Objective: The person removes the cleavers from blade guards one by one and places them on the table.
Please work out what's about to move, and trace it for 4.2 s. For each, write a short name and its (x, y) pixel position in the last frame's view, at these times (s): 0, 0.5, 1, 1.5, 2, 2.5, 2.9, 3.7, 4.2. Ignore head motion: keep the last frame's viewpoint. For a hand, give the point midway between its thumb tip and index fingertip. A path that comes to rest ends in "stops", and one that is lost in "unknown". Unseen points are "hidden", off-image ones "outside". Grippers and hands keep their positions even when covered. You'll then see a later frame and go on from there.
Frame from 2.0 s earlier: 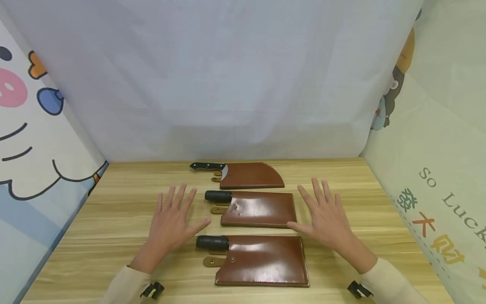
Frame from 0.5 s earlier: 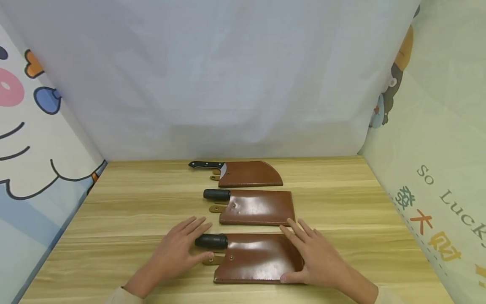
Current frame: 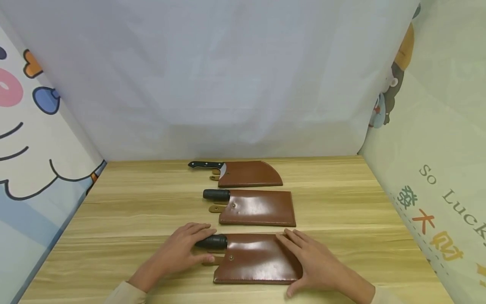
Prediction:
large black cleaver: (213, 241) (213, 242) (212, 242) (212, 242) (208, 239) (206, 236) (206, 237) (205, 237) (211, 243)
large brown leather blade guard: (261, 259) (261, 259) (261, 258) (262, 259) (260, 256) (258, 253) (257, 253) (260, 252) (267, 250)
left hand: (215, 238) (217, 238) (216, 238) (216, 239) (212, 236) (210, 233) (209, 234) (202, 234) (195, 233)
right hand: (276, 257) (276, 254) (277, 252) (282, 251) (282, 247) (280, 244) (280, 245) (282, 246) (288, 244)

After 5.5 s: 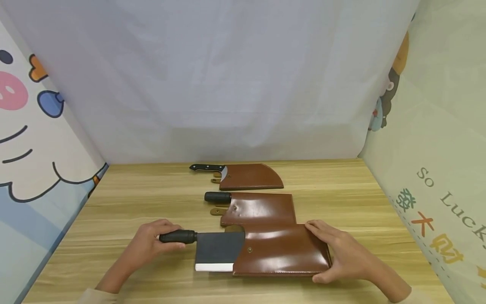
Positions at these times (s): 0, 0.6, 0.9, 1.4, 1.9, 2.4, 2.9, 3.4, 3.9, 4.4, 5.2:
large black cleaver: (210, 248) (213, 254) (211, 256) (207, 257) (203, 260) (203, 263) stops
large brown leather blade guard: (282, 251) (294, 254) (297, 254) (302, 254) (306, 257) (306, 262) stops
left hand: (187, 234) (183, 240) (178, 241) (172, 243) (168, 246) (170, 247) (171, 248) (172, 249) (173, 249) (189, 224) (220, 199)
right hand: (301, 244) (312, 248) (315, 248) (320, 248) (322, 250) (322, 253) (320, 256) (320, 257) (319, 250) (311, 227) (285, 207)

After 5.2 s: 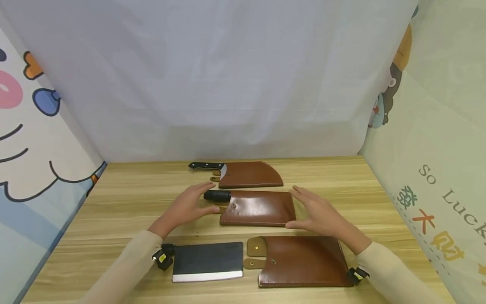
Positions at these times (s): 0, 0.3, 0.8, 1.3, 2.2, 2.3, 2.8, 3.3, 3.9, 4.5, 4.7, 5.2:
right hand: (282, 203) (277, 203) (272, 205) (273, 208) (277, 205) stops

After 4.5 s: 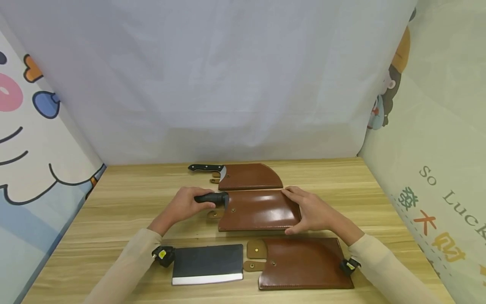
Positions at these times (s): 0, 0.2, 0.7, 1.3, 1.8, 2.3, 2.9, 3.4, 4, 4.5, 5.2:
black cleaver: (213, 198) (213, 199) (213, 199) (213, 199) (213, 199) (215, 201) (214, 205) (211, 205) (210, 205) (210, 204) (204, 203)
rectangular brown leather blade guard: (260, 210) (260, 210) (261, 211) (264, 211) (265, 211) (266, 211) (270, 210) (272, 209) (276, 208) (280, 207) (283, 204)
left hand: (215, 196) (214, 197) (212, 196) (208, 195) (206, 196) (204, 196) (201, 195) (193, 195) (188, 195) (185, 193) (174, 192)
right hand: (278, 206) (278, 207) (279, 207) (281, 207) (282, 207) (283, 207) (287, 207) (290, 205) (293, 204) (296, 203) (300, 201)

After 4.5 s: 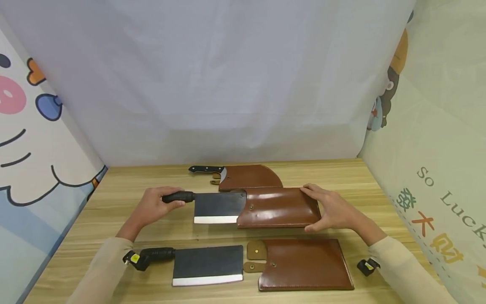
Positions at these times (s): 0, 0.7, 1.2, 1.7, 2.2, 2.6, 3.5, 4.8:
black cleaver: (210, 205) (205, 204) (201, 208) (199, 213) (200, 216) stops
rectangular brown leather blade guard: (279, 208) (283, 205) (286, 208) (288, 210) (291, 212) stops
left hand: (185, 194) (175, 193) (171, 197) (169, 202) (171, 203) (170, 206) (172, 208) (188, 172)
right hand: (296, 204) (299, 202) (303, 204) (305, 206) (307, 206) (307, 207) (306, 210) (278, 174)

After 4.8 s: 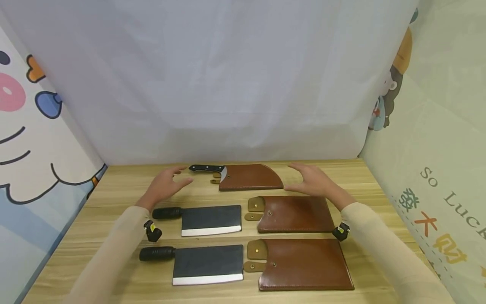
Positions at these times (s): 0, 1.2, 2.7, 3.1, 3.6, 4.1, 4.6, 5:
left hand: (190, 172) (198, 168) (200, 169) (200, 171) (201, 174) stops
right hand: (281, 174) (262, 175) (266, 176) (268, 177) (270, 181) stops

